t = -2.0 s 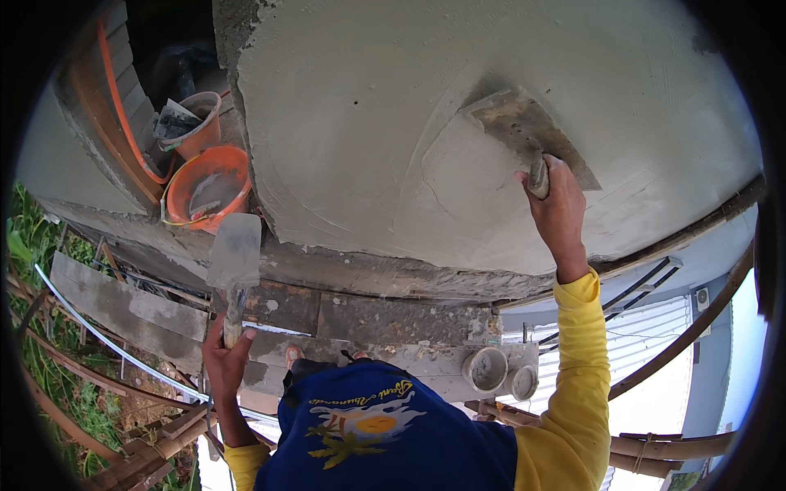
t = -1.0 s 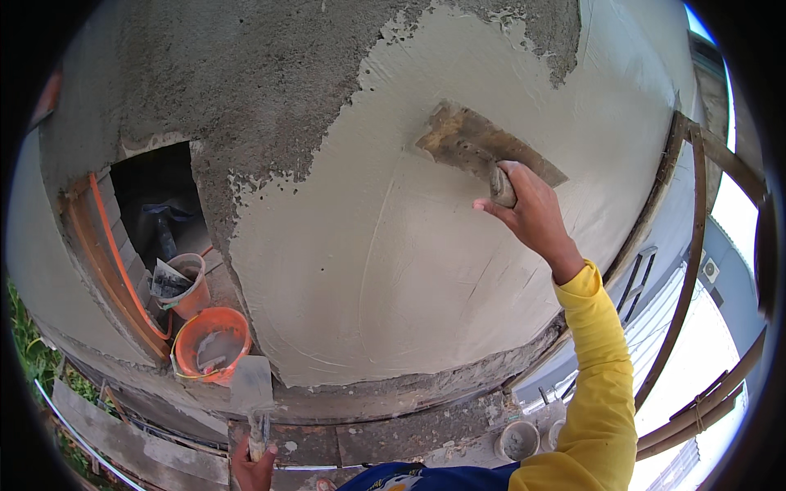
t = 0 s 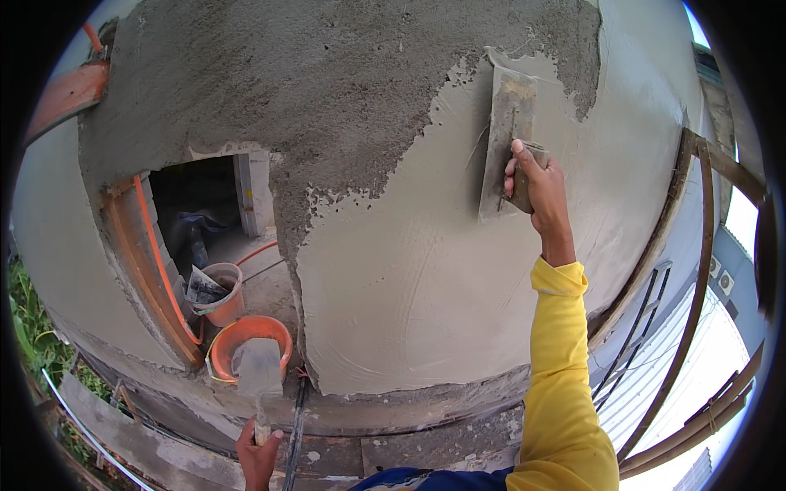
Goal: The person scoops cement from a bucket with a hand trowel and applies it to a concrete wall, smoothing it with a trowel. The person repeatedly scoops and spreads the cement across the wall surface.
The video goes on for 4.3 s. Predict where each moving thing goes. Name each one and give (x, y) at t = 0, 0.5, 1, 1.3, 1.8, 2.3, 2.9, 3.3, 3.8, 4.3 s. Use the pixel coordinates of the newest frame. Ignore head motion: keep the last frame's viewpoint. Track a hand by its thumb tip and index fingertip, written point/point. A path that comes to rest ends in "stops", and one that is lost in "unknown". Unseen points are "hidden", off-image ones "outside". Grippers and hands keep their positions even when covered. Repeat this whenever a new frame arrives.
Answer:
rectangular steel finishing trowel: (511, 142) (388, 312) (595, 270) (567, 457) outside outside outside outside (571, 392) (515, 295)
round-tipped hand trowel: (259, 382) (241, 398) (311, 400) (410, 414) (530, 440) (519, 454) (529, 461) (544, 450) (561, 362) (431, 277)
left hand: (277, 436)/(266, 420) (254, 446)/(245, 433) (302, 445)/(299, 432) (387, 445)/(384, 436) (520, 446)/(517, 440) (516, 457)/(512, 459) (523, 462)/(520, 460) (532, 451)/(533, 448) (542, 381)/(553, 364) (388, 327)/(410, 294)
right hand: (512, 143)/(509, 154) (378, 330)/(392, 312) (588, 280)/(590, 283) (561, 453)/(564, 460) outside outside outside outside (551, 411)/(575, 395) (494, 326)/(524, 293)

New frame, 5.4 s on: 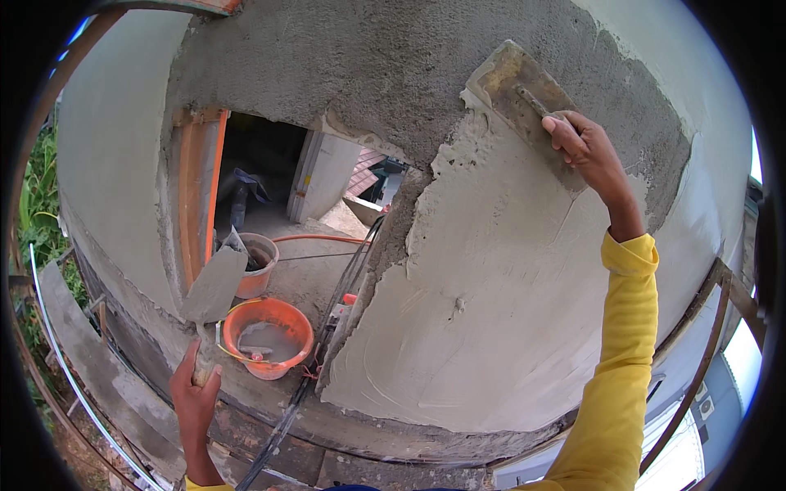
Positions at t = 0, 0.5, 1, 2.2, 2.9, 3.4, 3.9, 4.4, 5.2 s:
rectangular steel finishing trowel: (533, 110) (553, 191) (498, 212) (497, 285) (593, 50) (609, 200) (562, 191) (626, 157) (508, 99)
round-tipped hand trowel: (211, 301) (184, 313) (190, 328) (181, 320) (177, 333) (191, 328) (196, 335) (199, 335) (176, 327)
left hand: (213, 372)/(195, 342) (195, 382)/(176, 354) (200, 393)/(181, 365) (189, 387)/(172, 358) (186, 395)/(169, 366) (192, 396)/(174, 365) (203, 401)/(186, 371) (206, 399)/(188, 371) (185, 389)/(167, 361)
right hand: (543, 122)/(550, 134) (559, 217)/(557, 210) (483, 258)/(509, 226) (497, 320)/(509, 302) (584, 39)/(599, 59) (625, 189)/(603, 200) (548, 226)/(566, 207) (648, 150)/(633, 164) (533, 73)/(516, 103)

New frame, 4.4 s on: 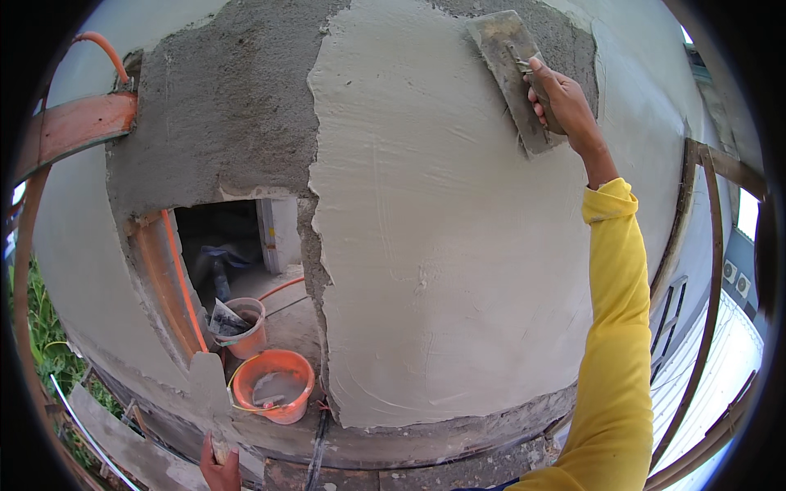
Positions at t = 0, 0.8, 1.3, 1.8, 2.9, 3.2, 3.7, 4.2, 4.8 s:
rectangular steel finishing trowel: (519, 81) (358, 95) (582, 131) (576, 169) (449, 62) (401, 81) (474, 103) (601, 185) (439, 353)
round-tipped hand trowel: (210, 400) (191, 399) (214, 392) (233, 403) (216, 430) (206, 412) (211, 386) (255, 415) (266, 436)
left hand: (231, 452)/(211, 433) (213, 448)/(193, 430) (245, 447)/(225, 435) (268, 456)/(240, 436) (244, 478)/(226, 462) (232, 465)/(213, 446) (227, 442)/(209, 420) (282, 469)/(260, 448) (307, 487)/(280, 469)
right hand: (536, 61)/(534, 84) (364, 60)/(374, 92) (593, 112)/(585, 136) (582, 166)/(579, 173) (438, 83)/(455, 72) (410, 88)/(431, 75) (467, 106)/(484, 112) (599, 179)/(601, 189) (450, 377)/(450, 359)

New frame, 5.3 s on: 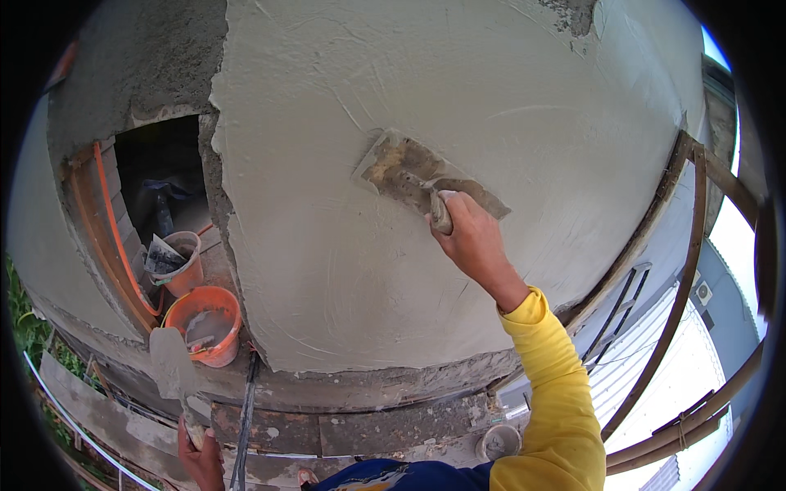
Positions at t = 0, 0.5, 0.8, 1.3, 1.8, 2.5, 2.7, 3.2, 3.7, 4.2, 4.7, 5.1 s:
rectangular steel finishing trowel: (429, 182) (592, 119) (550, 222) (465, 323) (469, 333) (563, 130) (645, 158) (555, 444) outside outside outside outside
round-tipped hand trowel: (176, 378) (194, 341) (184, 336) (182, 334) (238, 365) (344, 411) (361, 411) (428, 415) (500, 437) (486, 447) (492, 454) (505, 448)
left hand: (207, 433)/(185, 412) (216, 401)/(202, 384) (206, 400)/(197, 385) (202, 403)/(181, 375) (258, 434)/(237, 406) (344, 456)/(330, 436) (352, 451)/(341, 433) (415, 438)/(403, 427) (491, 443)/(486, 440) (488, 452)/(484, 454) (485, 457)/(484, 451) (492, 448)/(493, 445)
right hand: (437, 224)/(445, 199) (616, 94)/(602, 111) (571, 213)/(557, 222) (461, 327)/(460, 327) (465, 350)/(473, 344) (555, 160)/(567, 142) (641, 148)/(642, 147) (543, 449)/(552, 452) outside outside outside outside

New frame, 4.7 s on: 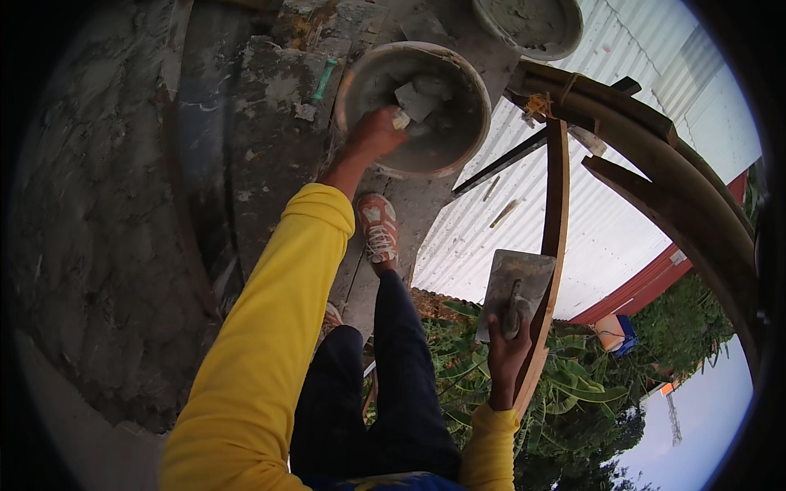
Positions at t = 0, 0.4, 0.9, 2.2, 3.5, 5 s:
rectangular steel finishing trowel: (515, 297) (539, 299) hidden hidden hidden hidden
round-tipped hand trowel: (415, 103) (408, 142) outside outside outside outside
left hand: (405, 136)/(394, 110) (372, 201)/(372, 158) outside outside outside outside
right hand: (492, 318)/(511, 307) (509, 328)/(534, 305) unknown

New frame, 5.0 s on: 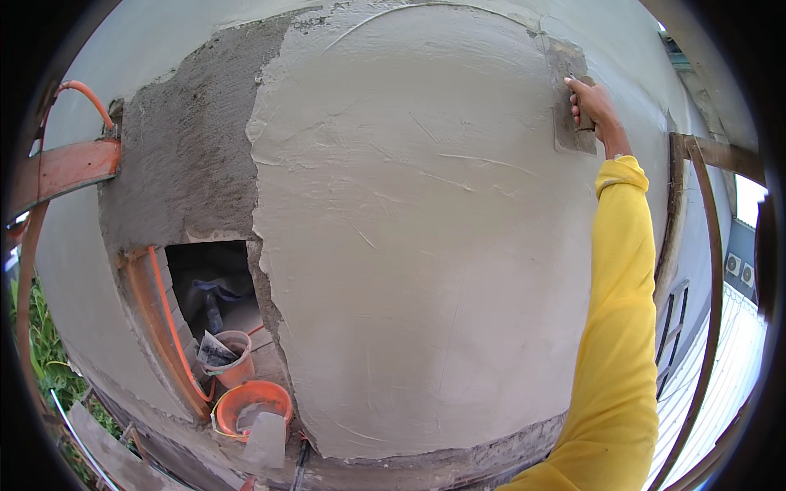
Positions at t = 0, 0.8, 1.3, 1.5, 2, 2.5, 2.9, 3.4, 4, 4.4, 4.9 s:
rectangular steel finishing trowel: (572, 98) (325, 57) (271, 76) (289, 76) (499, 57) (568, 81) (483, 48) (278, 57) (259, 77) (396, 41) (579, 87)
round-tipped hand trowel: (263, 448) (232, 452) (208, 455) (208, 449) (224, 445) (258, 452) (242, 462) (217, 463) (192, 461) (215, 463) (252, 461)
left hand: outside outside/(233, 488) outside/(209, 485) outside/(208, 481) outside/(222, 483) outside outside outside outside outside outside
right hand: (564, 79)/(570, 96) (314, 32)/(323, 46) (258, 63)/(275, 75) (276, 68)/(305, 69) (484, 38)/(498, 57) (573, 57)/(573, 69) (473, 22)/(479, 36) (262, 39)/(275, 50) (247, 59)/(267, 74) (375, 19)/(392, 39) (569, 58)/(574, 75)

